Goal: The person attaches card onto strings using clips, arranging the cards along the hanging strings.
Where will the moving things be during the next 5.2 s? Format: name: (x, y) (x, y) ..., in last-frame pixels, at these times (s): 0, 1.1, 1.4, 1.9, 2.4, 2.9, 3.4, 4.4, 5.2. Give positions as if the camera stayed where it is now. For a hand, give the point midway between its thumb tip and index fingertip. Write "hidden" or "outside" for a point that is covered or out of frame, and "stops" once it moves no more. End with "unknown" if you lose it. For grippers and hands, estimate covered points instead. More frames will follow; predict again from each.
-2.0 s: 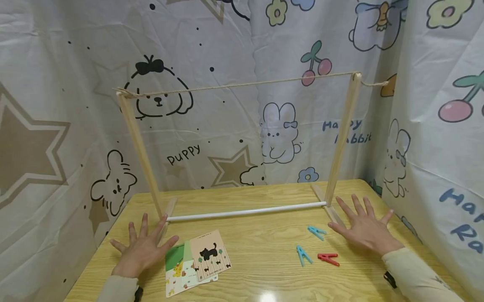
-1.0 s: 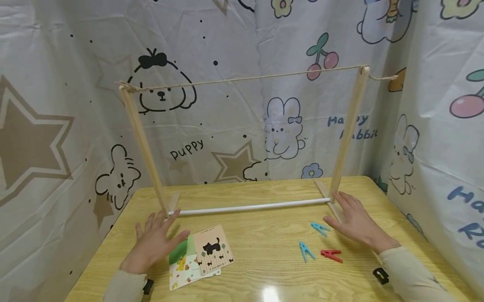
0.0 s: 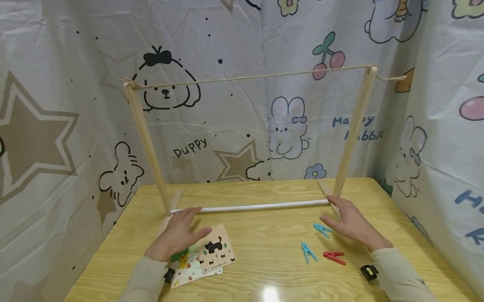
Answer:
left hand: (207, 215) (210, 229) (210, 231) (210, 234) (211, 235) (211, 235) (211, 235) (210, 229) (211, 221)
right hand: (321, 205) (321, 217) (320, 220) (320, 223) (321, 226) stops

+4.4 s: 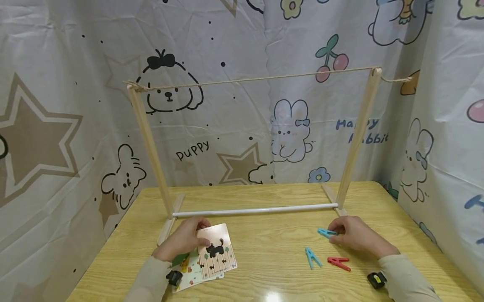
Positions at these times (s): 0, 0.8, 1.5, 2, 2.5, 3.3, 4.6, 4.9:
peach card with black cat: (217, 250) (218, 245) (218, 240) (216, 237) (216, 234) (214, 229) (208, 221) (206, 218)
blue clothespin: (327, 233) (327, 233) (326, 232) (325, 228) (323, 225) (321, 223) (319, 220) (318, 220)
left hand: (212, 232) (213, 224) (212, 222) (211, 221) (211, 220) (209, 217) (203, 209) (201, 207)
right hand: (325, 234) (326, 234) (326, 232) (324, 228) (322, 225) (319, 221) stops

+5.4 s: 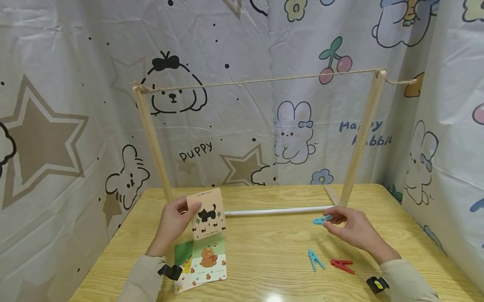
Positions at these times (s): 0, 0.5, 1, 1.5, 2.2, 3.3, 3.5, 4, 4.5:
peach card with black cat: (206, 214) (205, 212) (205, 209) (204, 211) (205, 206) (206, 201) (206, 200) (205, 197) (205, 195)
blue clothespin: (322, 220) (319, 219) (316, 218) (315, 218) (310, 213) (300, 208) (299, 207) (296, 203) (293, 198)
left hand: (202, 202) (198, 203) (196, 203) (197, 203) (197, 199) (196, 196) (196, 195) (195, 193) (197, 188)
right hand: (321, 218) (319, 218) (316, 217) (315, 216) (309, 211) (299, 206) (298, 205) (296, 201) (293, 196)

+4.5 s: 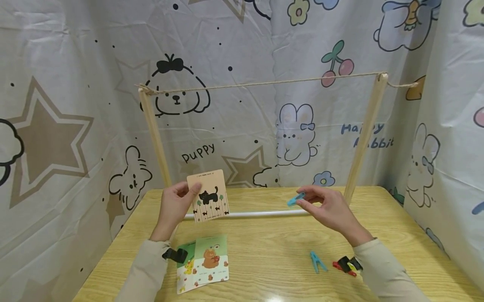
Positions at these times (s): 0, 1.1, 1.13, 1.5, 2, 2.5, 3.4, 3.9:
peach card with black cat: (208, 195) (207, 189) (207, 189) (209, 186) (210, 183) (209, 178) (208, 173) (208, 169)
blue clothespin: (296, 199) (291, 190) (291, 190) (289, 187) (285, 181) (280, 175) (275, 170) (271, 168)
left hand: (200, 189) (198, 183) (199, 183) (201, 179) (204, 174) (199, 172) (197, 168) (199, 161)
right hand: (295, 197) (290, 188) (290, 188) (289, 185) (285, 179) (280, 173) (275, 169) (272, 167)

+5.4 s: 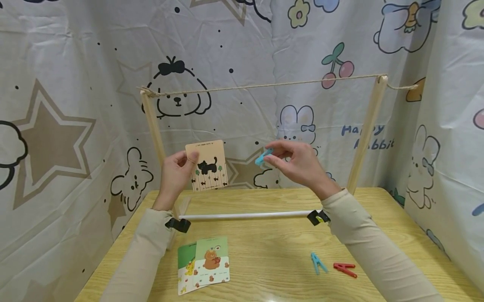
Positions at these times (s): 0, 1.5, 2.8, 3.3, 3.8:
peach card with black cat: (206, 165) (204, 160) (204, 156) (202, 152) (202, 151)
blue clothespin: (263, 157) (254, 140) (245, 127) (241, 124) (237, 120)
left hand: (199, 157) (196, 151) (195, 148) (194, 143) (194, 140)
right hand: (264, 155) (255, 140) (246, 125) (243, 122) (239, 118)

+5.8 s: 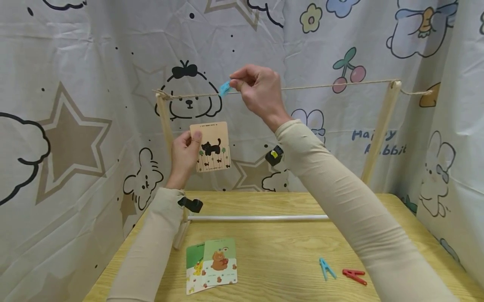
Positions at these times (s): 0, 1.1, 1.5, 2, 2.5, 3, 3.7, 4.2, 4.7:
peach card with black cat: (210, 147) (211, 141) (211, 138) (209, 133) (210, 134) (211, 132) (212, 131) (213, 129) (214, 125)
blue clothespin: (225, 87) (216, 87) (215, 89) (215, 92) (215, 98) (215, 99) (215, 102) (214, 101) (214, 97)
left hand: (202, 135) (200, 131) (198, 128) (197, 123) (198, 123) (199, 122) (200, 119) (201, 117) (203, 117)
right hand: (230, 83) (218, 78) (216, 81) (217, 84) (214, 89) (214, 90) (212, 92) (211, 90) (212, 86)

